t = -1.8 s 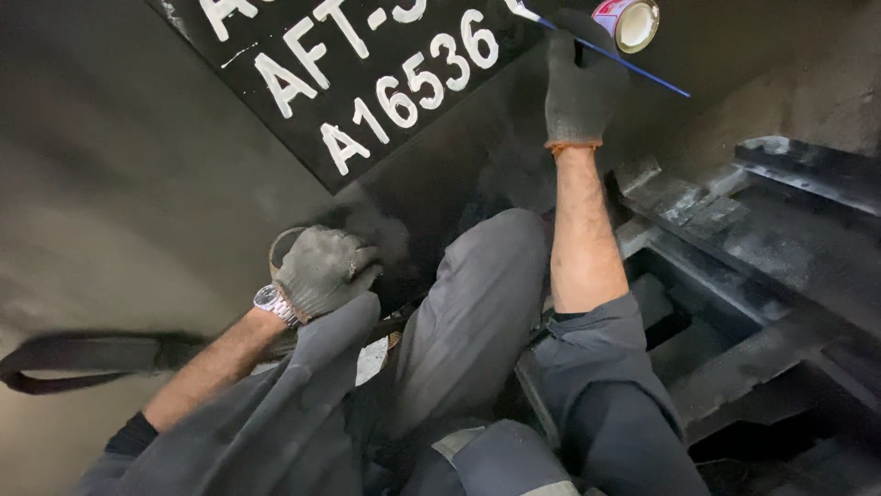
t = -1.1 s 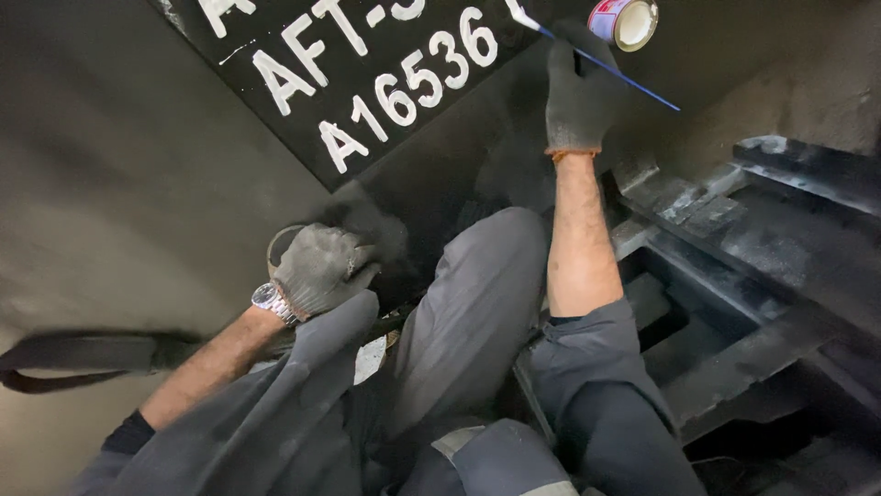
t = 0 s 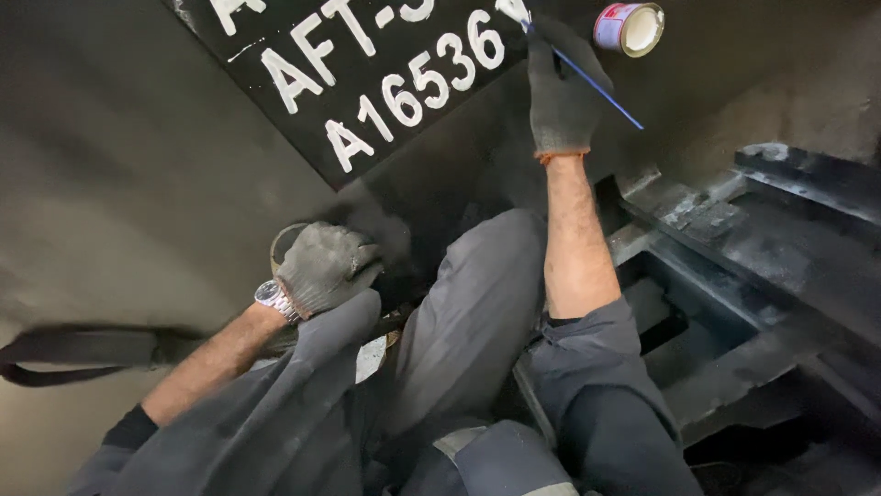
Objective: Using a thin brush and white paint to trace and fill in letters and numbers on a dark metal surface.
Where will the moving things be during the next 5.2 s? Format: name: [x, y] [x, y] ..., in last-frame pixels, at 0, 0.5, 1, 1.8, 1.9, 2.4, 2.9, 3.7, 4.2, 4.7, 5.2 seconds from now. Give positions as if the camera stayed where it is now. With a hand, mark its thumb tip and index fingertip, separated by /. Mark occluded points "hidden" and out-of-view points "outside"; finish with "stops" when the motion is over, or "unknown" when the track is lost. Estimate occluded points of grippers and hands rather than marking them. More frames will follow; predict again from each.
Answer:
right hand: [534, 39]/[541, 23] [537, 38]/[544, 21] [537, 49]/[540, 36] [536, 32]/[541, 14] [538, 33]/[542, 13] [554, 50]/[558, 33] [544, 58]/[548, 44] [541, 64]/[545, 48] [694, 47]/[697, 51] [686, 33]/[689, 38] [689, 61]/[666, 60]

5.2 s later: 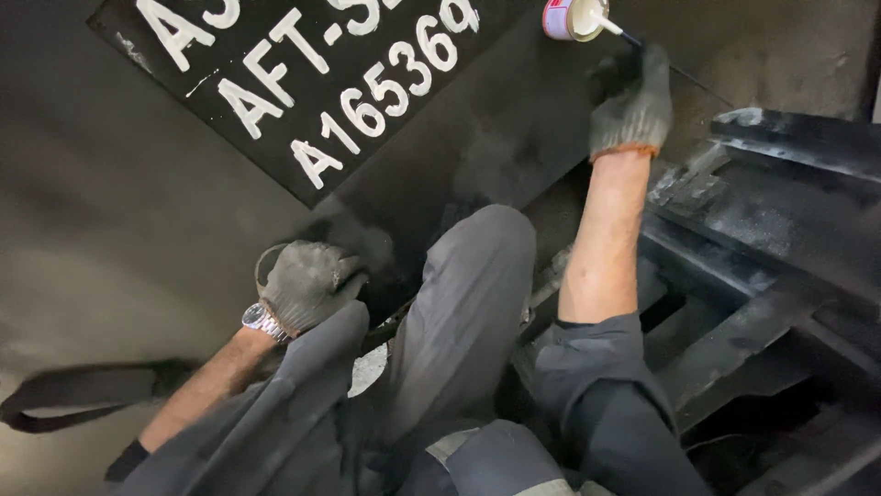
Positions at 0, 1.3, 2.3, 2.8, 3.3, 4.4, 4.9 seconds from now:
right hand: [661, 47]/[639, 48] [501, 58]/[500, 44] [501, 64]/[499, 52] [501, 64]/[502, 49] [508, 69]/[508, 54] [652, 17]/[662, 31] [659, 26]/[658, 32]

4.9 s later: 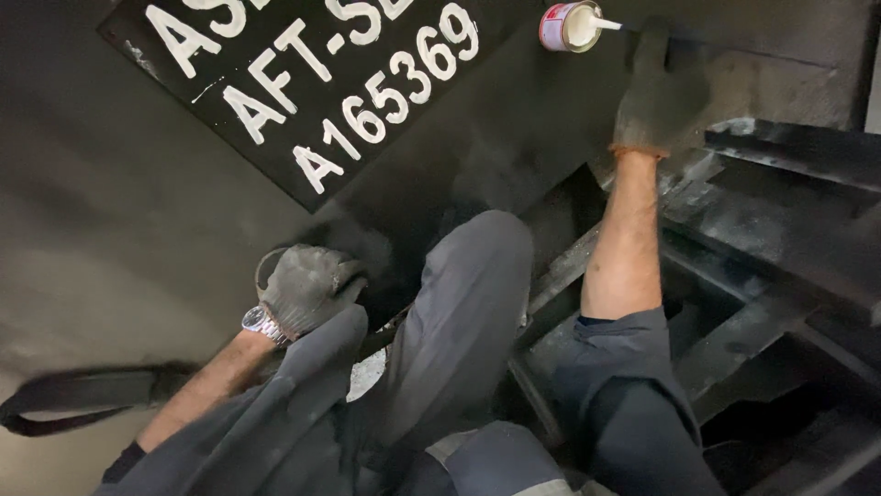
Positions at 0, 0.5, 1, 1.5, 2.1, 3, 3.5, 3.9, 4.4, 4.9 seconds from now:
right hand: [656, 32]/[654, 37] [633, 45]/[628, 65] [603, 44]/[612, 39] [521, 10]/outside [523, 11]/outside [531, 26]/[539, 15] [543, 41]/[550, 30] [634, 8]/[640, 32] [645, 25]/[646, 33] [636, 29]/[627, 36]

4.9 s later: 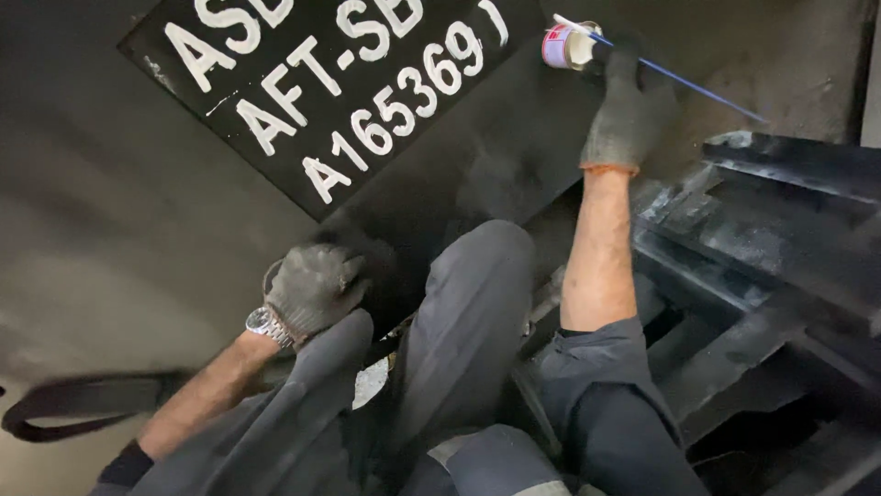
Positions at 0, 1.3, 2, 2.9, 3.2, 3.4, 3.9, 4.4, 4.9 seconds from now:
right hand: [628, 46]/[619, 53] [508, 42]/[511, 30] [525, 57]/[523, 45] [504, 60]/[505, 42] [508, 72]/[502, 55] [502, 74]/[499, 57] [521, 80]/[515, 66] [514, 75]/[514, 56] [515, 84]/[511, 66]

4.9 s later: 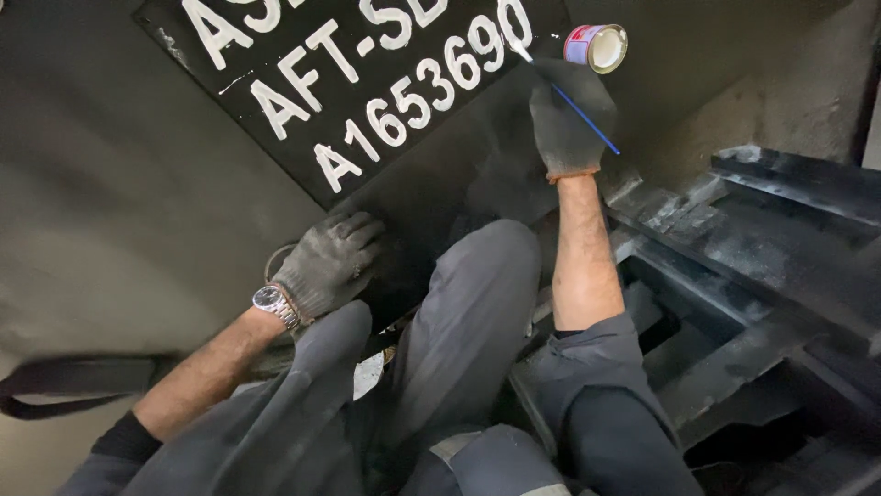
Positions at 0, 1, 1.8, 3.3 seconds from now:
right hand: [543, 83]/[541, 63] [542, 87]/[542, 74] [543, 85]/[544, 68] [525, 53]/[521, 40]

